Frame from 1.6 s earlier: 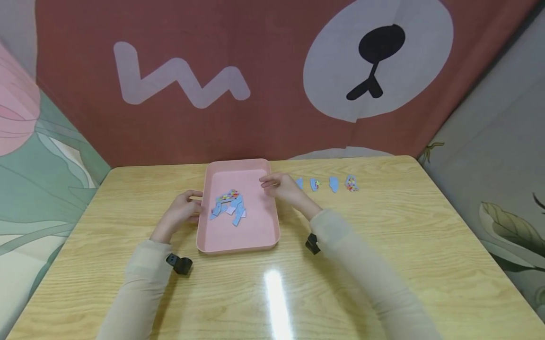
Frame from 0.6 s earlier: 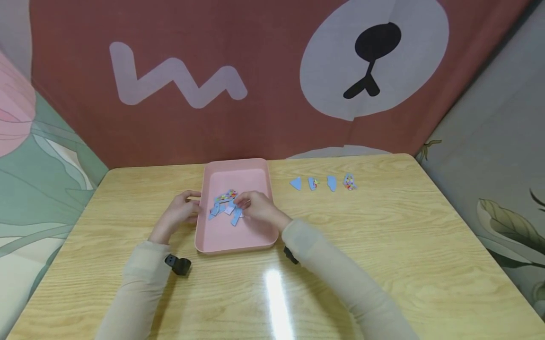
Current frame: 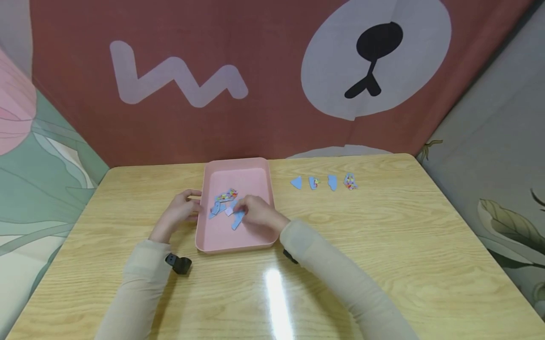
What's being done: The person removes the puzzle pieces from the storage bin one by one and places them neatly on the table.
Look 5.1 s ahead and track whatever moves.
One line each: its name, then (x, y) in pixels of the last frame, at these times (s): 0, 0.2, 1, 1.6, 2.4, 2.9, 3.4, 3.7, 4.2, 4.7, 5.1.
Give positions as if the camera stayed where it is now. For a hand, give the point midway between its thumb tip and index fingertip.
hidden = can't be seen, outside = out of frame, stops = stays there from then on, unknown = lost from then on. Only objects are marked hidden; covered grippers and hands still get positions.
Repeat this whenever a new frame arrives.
narrow blue puzzle piece: (238, 221) (235, 221) (237, 213) (265, 180) (317, 171) (336, 171) (358, 175) (365, 177) (369, 179) stops
right hand: (241, 216) (241, 221) (243, 213) (270, 180) (321, 170) (341, 170) (363, 175) (369, 179) (373, 181) stops

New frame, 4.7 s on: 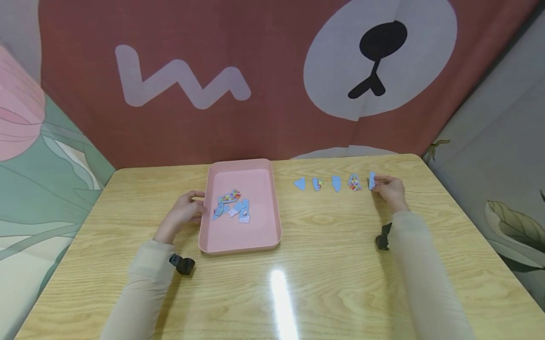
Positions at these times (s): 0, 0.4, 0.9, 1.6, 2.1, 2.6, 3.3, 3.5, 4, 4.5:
right hand: (378, 184) (376, 185) (362, 176) (283, 180) (261, 188) (251, 196) (241, 204) (240, 207) stops

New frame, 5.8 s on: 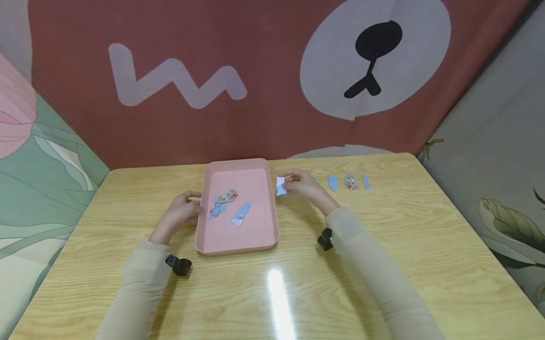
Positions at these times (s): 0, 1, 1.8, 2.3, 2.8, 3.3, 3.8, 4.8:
short pink and blue puzzle piece: (281, 186) (300, 196) stops
right hand: (283, 181) (304, 192) (305, 196) (304, 196) (283, 185) (252, 199) (244, 207) (243, 217)

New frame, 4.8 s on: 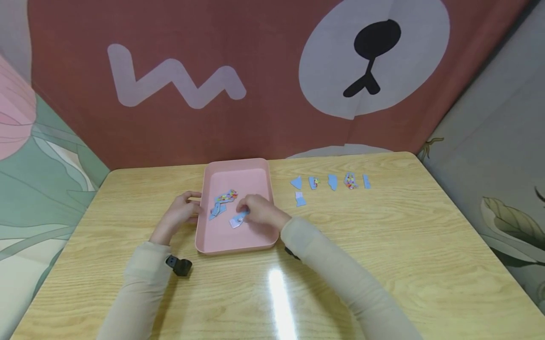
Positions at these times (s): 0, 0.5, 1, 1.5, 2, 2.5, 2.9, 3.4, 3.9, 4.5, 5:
long pink and blue puzzle piece: (240, 218) (240, 219) (247, 206) (268, 194) (287, 192) (305, 196) (314, 199) (317, 200) stops
right hand: (242, 217) (241, 218) (248, 202) (270, 188) (289, 186) (306, 188) (316, 190) (321, 192) stops

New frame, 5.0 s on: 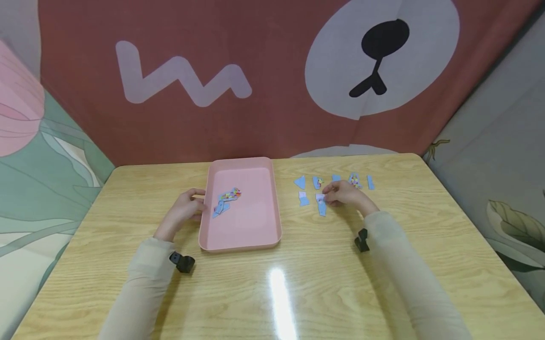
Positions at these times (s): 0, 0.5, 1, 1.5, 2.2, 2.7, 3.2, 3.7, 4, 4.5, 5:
large multicolored puzzle piece: (230, 195) (230, 195) (230, 195) (230, 195) (230, 195) (230, 195) (230, 195) (234, 200) (233, 201) (234, 204) (237, 204)
right hand: (327, 196) (315, 180) (281, 178) (259, 186) (249, 193) (244, 196) (242, 197) (240, 200) (240, 201) (240, 203) (243, 206)

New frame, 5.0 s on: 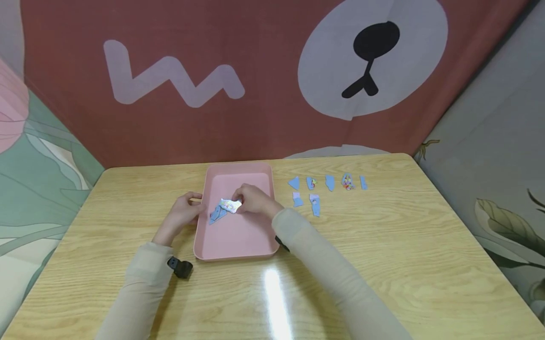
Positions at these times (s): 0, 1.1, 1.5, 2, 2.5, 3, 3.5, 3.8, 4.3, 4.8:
large multicolored puzzle piece: (231, 205) (252, 193) (273, 188) (298, 185) (319, 191) (331, 197) (335, 201) stops
right hand: (236, 208) (258, 194) (279, 187) (303, 186) (323, 184) (332, 190) (337, 194) (339, 195) stops

